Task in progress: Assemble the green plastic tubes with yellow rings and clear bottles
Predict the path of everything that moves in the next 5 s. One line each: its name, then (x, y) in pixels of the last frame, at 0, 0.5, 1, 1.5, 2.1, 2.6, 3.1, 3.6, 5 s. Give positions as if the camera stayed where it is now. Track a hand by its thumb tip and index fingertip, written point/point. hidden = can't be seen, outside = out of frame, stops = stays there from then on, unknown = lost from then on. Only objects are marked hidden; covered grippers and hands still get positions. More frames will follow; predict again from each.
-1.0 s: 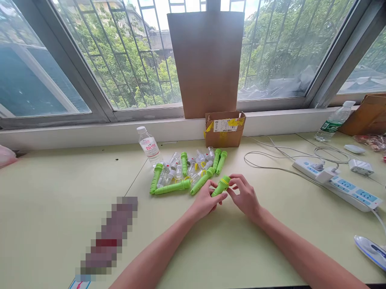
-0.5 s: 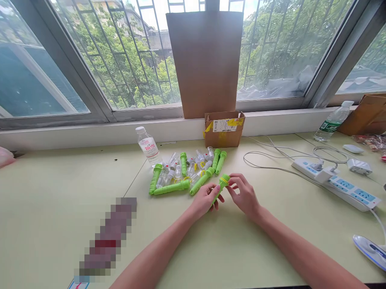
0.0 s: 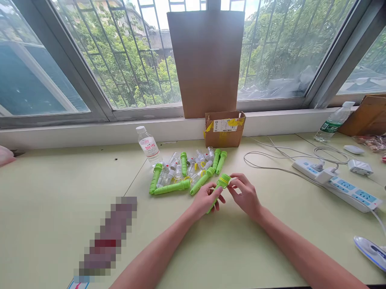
green plastic tube with yellow ring: (217, 192) (215, 191) (212, 189) (211, 187) (210, 187) (211, 187) (209, 186) (209, 186) (213, 188)
left hand: (224, 187)/(223, 192) (217, 182)/(221, 189) (217, 180)/(218, 186) (215, 180)/(216, 184) (215, 180)/(214, 185) (216, 181)/(216, 186) (213, 179)/(214, 185) (212, 179)/(213, 185) (220, 188)/(218, 187)
right hand: (231, 185)/(231, 188) (230, 185)/(231, 187) (224, 179)/(223, 177) (215, 169)/(213, 162) (204, 167)/(205, 160) (211, 162)/(211, 159) (205, 167)/(206, 162) (205, 166)/(205, 161) (243, 170)/(238, 167)

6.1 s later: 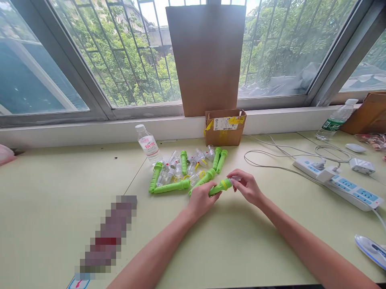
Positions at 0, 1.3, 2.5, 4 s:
small white cylinder insert: (235, 181) (228, 169) (231, 171) (234, 184)
small clear bottle: hidden hidden (218, 163) (236, 183)
left hand: (220, 192)/(220, 189) (223, 188)/(210, 194) (226, 189)/(215, 195) (222, 195)/(220, 192)
right hand: (231, 180)/(227, 179) (213, 169)/(214, 166) (216, 167)/(219, 155) (236, 173)/(237, 180)

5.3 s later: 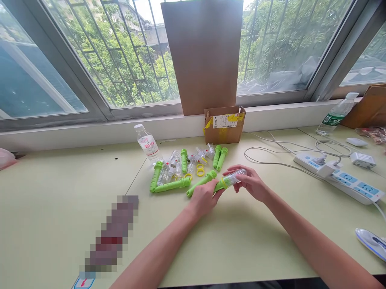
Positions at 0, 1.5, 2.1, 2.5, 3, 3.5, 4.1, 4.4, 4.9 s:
green plastic tube with yellow ring: (217, 187) (217, 205) (222, 197) (223, 206) (222, 198) (228, 206) (222, 207) (226, 203) (223, 210)
small clear bottle: (237, 176) (236, 184) (239, 183) (244, 185) (242, 184) (246, 183) (244, 184) (243, 184) (246, 186)
left hand: (222, 190)/(219, 185) (229, 193)/(230, 203) (229, 197)/(226, 198) (236, 210)/(224, 214) (221, 201)/(221, 203) (239, 217)/(227, 215) (234, 212)/(228, 214) (232, 212)/(225, 212) (239, 218)/(230, 218)
right hand: (235, 175)/(229, 171) (236, 172)/(233, 172) (236, 167)/(241, 178) (239, 172)/(249, 181) (238, 169)/(244, 177) (240, 172)/(249, 180) (239, 171)/(248, 181) (239, 174)/(248, 181) (241, 175)/(251, 183)

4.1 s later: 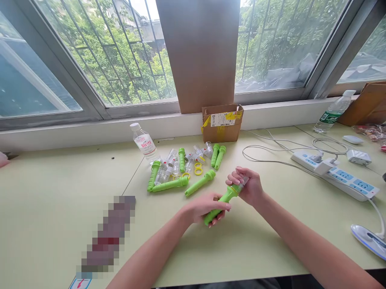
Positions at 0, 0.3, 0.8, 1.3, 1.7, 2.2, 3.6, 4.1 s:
green plastic tube with yellow ring: (221, 206) (224, 202) (222, 208) (223, 200) (228, 214) (216, 193) (219, 196) (217, 190)
small clear bottle: (242, 182) (241, 182) (244, 184) (242, 187) (247, 187) (237, 179) (233, 177) (233, 175)
left hand: (233, 210)/(227, 213) (231, 210)/(224, 210) (237, 216)/(229, 216) (225, 204)/(223, 206) (244, 223)/(229, 225) (218, 195)/(215, 200) (224, 204)/(217, 203) (216, 191)/(217, 198)
right hand: (237, 169)/(246, 179) (237, 172)/(246, 179) (240, 173)/(249, 181) (237, 175)/(247, 184) (243, 174)/(255, 183) (233, 165)/(240, 174) (228, 165)/(236, 173) (233, 162)/(237, 171)

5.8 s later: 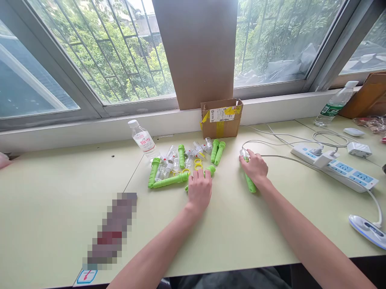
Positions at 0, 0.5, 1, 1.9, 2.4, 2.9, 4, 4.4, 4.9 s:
green plastic tube: (201, 177) (201, 177) (208, 180) (204, 177) (205, 179) (205, 178) (204, 174) stops
yellow ring: (198, 167) (198, 167) (198, 167) (198, 167) (198, 167) (198, 167) (198, 167) (211, 186) (216, 170)
right hand: (242, 156)/(246, 150) (232, 160)/(230, 154) (224, 168)/(219, 164) (223, 166)/(230, 179) (229, 161)/(220, 173) (227, 163)/(218, 174) (217, 175)/(213, 171) (212, 189)/(210, 187) (218, 168)/(218, 171)

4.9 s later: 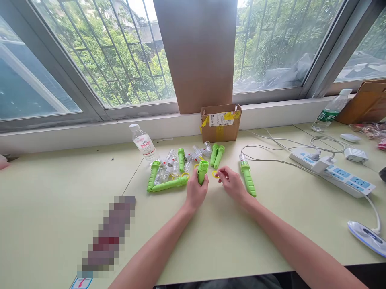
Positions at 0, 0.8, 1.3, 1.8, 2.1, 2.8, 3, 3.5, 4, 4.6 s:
green plastic tube: (201, 177) (203, 178) (205, 179) (207, 182) stops
yellow ring: (215, 174) (213, 174) (216, 170) (220, 168) (220, 170) (221, 170) (221, 170) (220, 171) stops
left hand: (206, 176)/(205, 175) (213, 178)/(211, 179) stops
right hand: (217, 172)/(217, 175) (212, 178)/(211, 179) (217, 173)/(215, 174) (222, 170)/(218, 168) (221, 170)/(219, 169) (219, 172)/(217, 167) (219, 172)/(216, 166) (218, 174)/(215, 166) stops

